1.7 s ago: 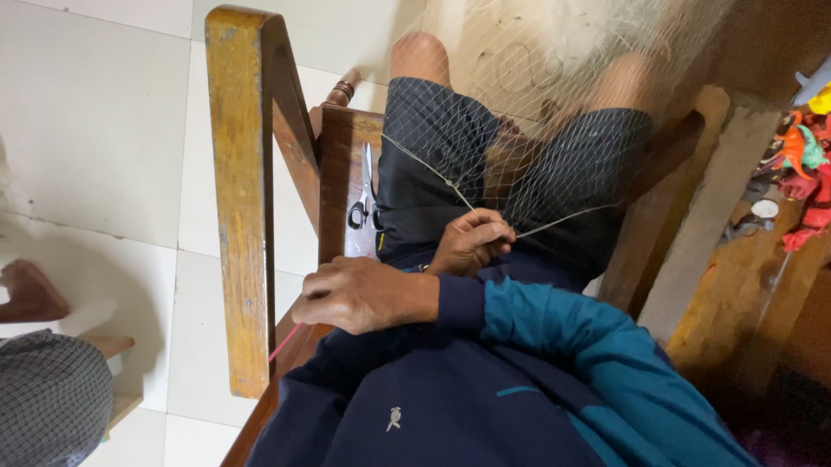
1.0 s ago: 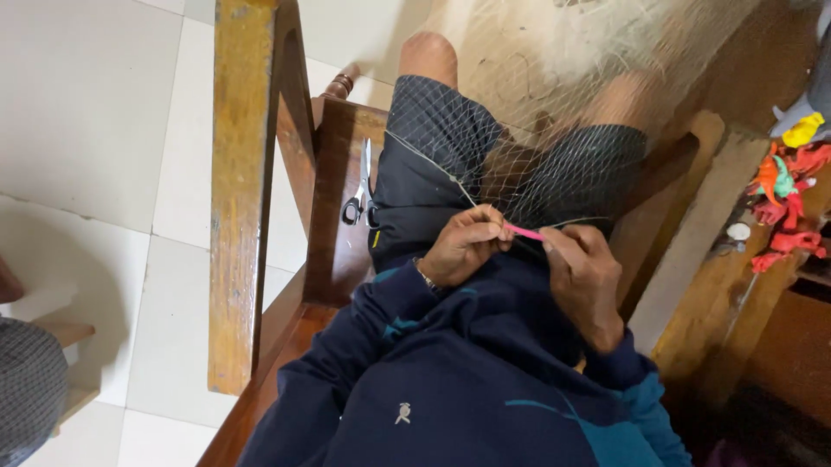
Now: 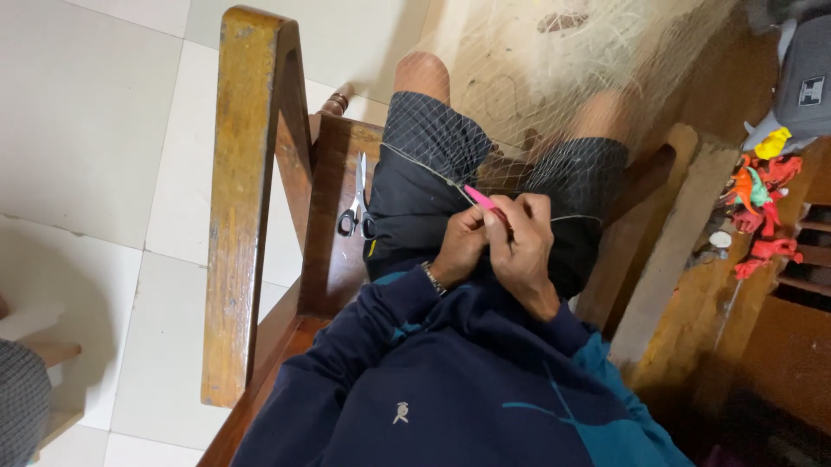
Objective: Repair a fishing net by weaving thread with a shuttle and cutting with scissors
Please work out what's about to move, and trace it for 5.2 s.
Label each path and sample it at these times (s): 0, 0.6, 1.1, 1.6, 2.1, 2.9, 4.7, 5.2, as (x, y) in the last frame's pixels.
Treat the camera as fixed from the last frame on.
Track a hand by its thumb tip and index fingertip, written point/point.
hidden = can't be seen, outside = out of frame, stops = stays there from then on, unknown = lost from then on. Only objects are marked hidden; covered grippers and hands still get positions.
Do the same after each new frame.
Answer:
pink netting shuttle: (486, 202) (389, 359) (376, 402) (337, 294) (530, 157) (518, 244) (481, 196) (471, 183)
left hand: (504, 227)/(503, 221) (503, 232)/(502, 229) (496, 236)/(497, 233) (502, 266)/(498, 247) (491, 226)/(498, 244) (488, 219)/(502, 241) (486, 228)/(496, 234) (494, 222)/(502, 223)
right hand: (492, 212)/(494, 197) (408, 347)/(396, 352) (404, 390)/(409, 399) (351, 296)/(329, 305) (557, 161)/(550, 151) (535, 254)/(533, 245) (486, 237)/(487, 227) (476, 208)/(484, 202)

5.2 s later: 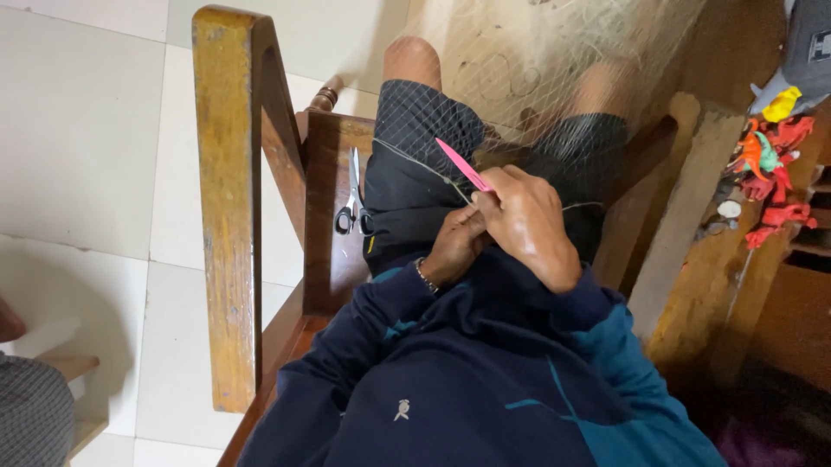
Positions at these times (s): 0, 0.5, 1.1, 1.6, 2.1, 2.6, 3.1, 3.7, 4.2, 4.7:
pink netting shuttle: (467, 169) (343, 355) (297, 342) (312, 325) (299, 282) (232, 273) (468, 95) (505, 201) (514, 195) (493, 201)
translucent fishing net: (522, 112) (525, 112) (517, 112) (521, 97) (518, 102) (513, 103) (476, 111) (496, 105) stops
left hand: (495, 207)/(504, 208) (483, 215)/(499, 216) (495, 234)/(492, 216) (477, 197)/(460, 192) (485, 202)/(469, 195) (478, 223)/(469, 205) (460, 219)/(460, 222) (461, 224)/(458, 225) (477, 239)/(477, 235) (485, 242)/(482, 237)
right hand: (475, 195)/(483, 188) (389, 310)/(385, 303) (324, 345)/(330, 350) (347, 309)/(334, 304) (338, 284)/(308, 275) (289, 246)/(247, 248) (485, 135)/(477, 111) (527, 202)/(520, 196) (553, 196)/(543, 193) (516, 185)/(518, 188)

